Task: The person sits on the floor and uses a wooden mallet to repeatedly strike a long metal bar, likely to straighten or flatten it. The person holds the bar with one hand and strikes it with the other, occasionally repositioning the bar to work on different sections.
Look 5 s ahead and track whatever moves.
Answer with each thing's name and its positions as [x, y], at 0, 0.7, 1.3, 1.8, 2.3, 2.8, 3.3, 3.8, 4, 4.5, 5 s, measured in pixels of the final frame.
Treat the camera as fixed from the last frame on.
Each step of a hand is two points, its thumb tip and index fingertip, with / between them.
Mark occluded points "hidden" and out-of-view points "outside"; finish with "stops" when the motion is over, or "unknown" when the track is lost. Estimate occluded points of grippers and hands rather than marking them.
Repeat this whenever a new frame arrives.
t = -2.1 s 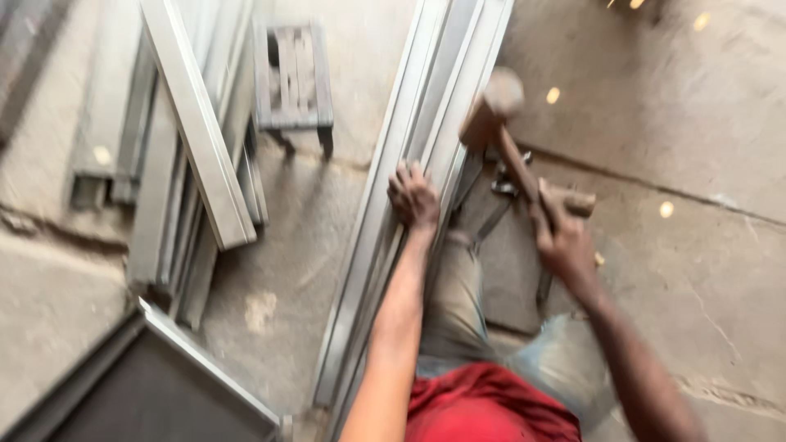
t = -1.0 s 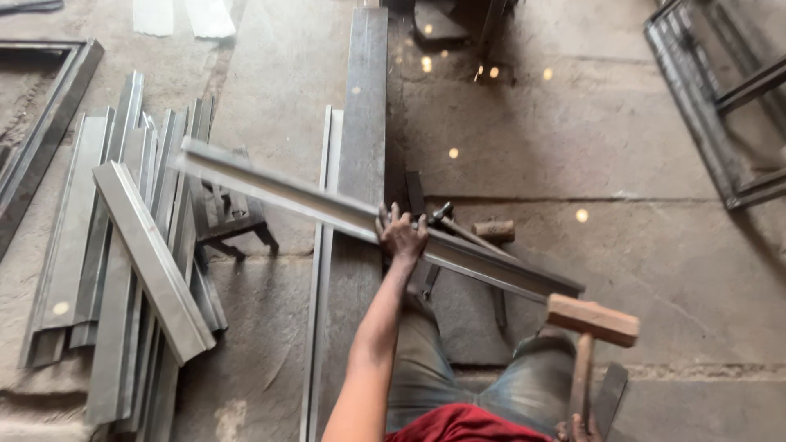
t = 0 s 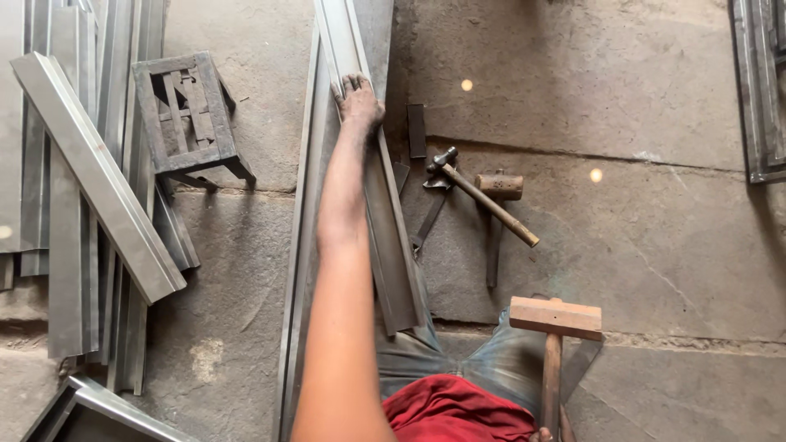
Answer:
wooden mallet: [553, 347] [558, 290] [387, 195] [448, 197] [307, 209] [346, 227] [345, 248] [338, 230] [368, 193] [369, 234] [485, 291]
long folded sheet-metal channel: [365, 135] [345, 154] [344, 207] [344, 207] [332, 213] [326, 231] [328, 192] [341, 244] [337, 221] [256, 257] [265, 166]
left hand: [377, 101]/[356, 71] [339, 269]/[303, 256] [335, 265]/[315, 262] [340, 260]/[316, 257] [327, 277]/[292, 274] [299, 272]/[299, 270] [312, 265]/[308, 263] [321, 262]/[307, 260] [306, 268]/[314, 268] [256, 298]/[252, 292] [267, 183]/[229, 177]
right hand: [558, 403]/[563, 380] [541, 379]/[544, 349] [424, 282]/[418, 230] [361, 280]/[348, 249] [363, 253]/[328, 206] [406, 278]/[384, 234] [398, 274]/[380, 244] [396, 270]/[377, 239] [420, 255]/[406, 230] [415, 282]/[401, 246] [514, 353]/[517, 320]

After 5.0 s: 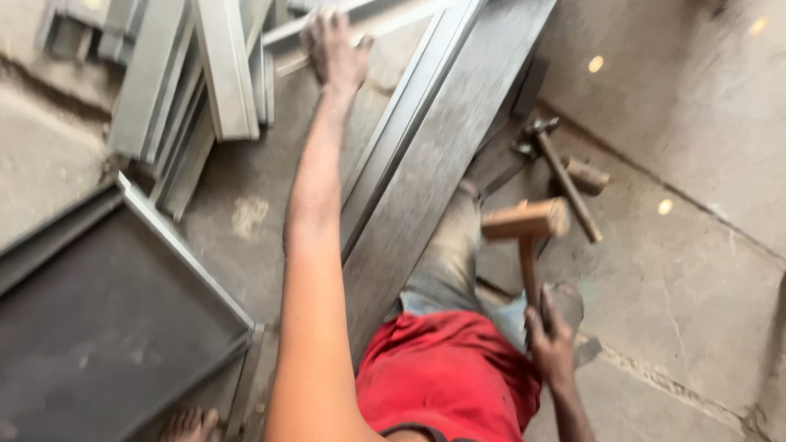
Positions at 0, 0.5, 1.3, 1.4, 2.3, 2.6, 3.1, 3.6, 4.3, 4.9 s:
wooden mallet: [528, 252] [541, 273] [451, 142] [484, 95] [564, 93] [564, 80] [564, 57] [485, 77] [520, 32] [558, 31]
long folded sheet-metal channel: [381, 15] [455, 23] [450, 84] [429, 123] [443, 105] [436, 112] [422, 130] [414, 146] [412, 148] [432, 155]
left hand: [371, 35]/[336, 4] [380, 109]/[355, 123] [405, 163]/[374, 164] [404, 161]/[371, 157] [428, 117]/[393, 101] [414, 149]/[383, 133] [412, 133]/[382, 120] [416, 133]/[383, 118] [425, 133]/[388, 120] [445, 103]/[408, 95]
right hand: [529, 311]/[543, 287] [534, 328]/[547, 308] [504, 181]/[498, 145] [518, 176]/[518, 135] [539, 110]/[541, 86] [591, 83]/[585, 64] [568, 90]/[572, 60] [514, 132]/[517, 113] [547, 105]/[543, 83] [577, 75]/[581, 61]

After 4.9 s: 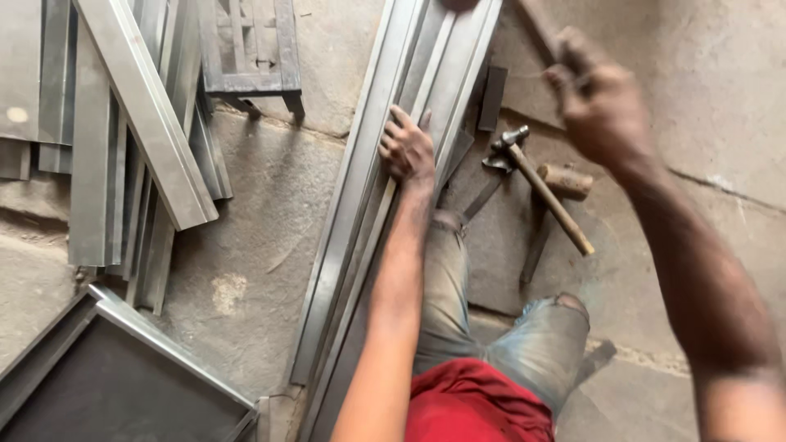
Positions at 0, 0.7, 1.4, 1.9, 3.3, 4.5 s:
wooden mallet: [528, 22] hidden hidden outside [481, 154] [493, 213]
long folded sheet-metal channel: [424, 160] [428, 149] [432, 141] [426, 125] [422, 160] [391, 176]
left hand: [428, 104]/[389, 101] [424, 124]/[390, 134] [423, 119]/[398, 142] [427, 105]/[395, 122] [463, 193]/[406, 154] [375, 221]/[340, 218]
right hand: [555, 70]/[559, 51] outside outside [544, 41]/[549, 2] [513, 214]/[518, 175] [541, 313]/[561, 276]

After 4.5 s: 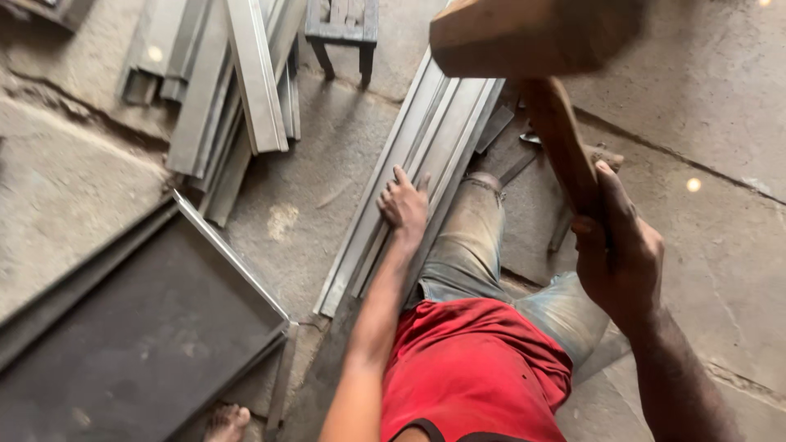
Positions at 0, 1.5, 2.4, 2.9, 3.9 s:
wooden mallet: [550, 110] [521, 146] [546, 222] [535, 235] [515, 235]
long folded sheet-metal channel: [448, 135] [448, 159] [464, 128] [470, 82] [467, 3]
left hand: [425, 174]/[393, 168] [420, 187]/[393, 170] [428, 173]/[411, 163] [391, 207]/[392, 190] [406, 151]/[375, 146]
right hand: [581, 218]/[607, 172] [575, 256]/[591, 205] [546, 253]/[539, 256] [533, 258]/[523, 268] [517, 247]/[505, 253]

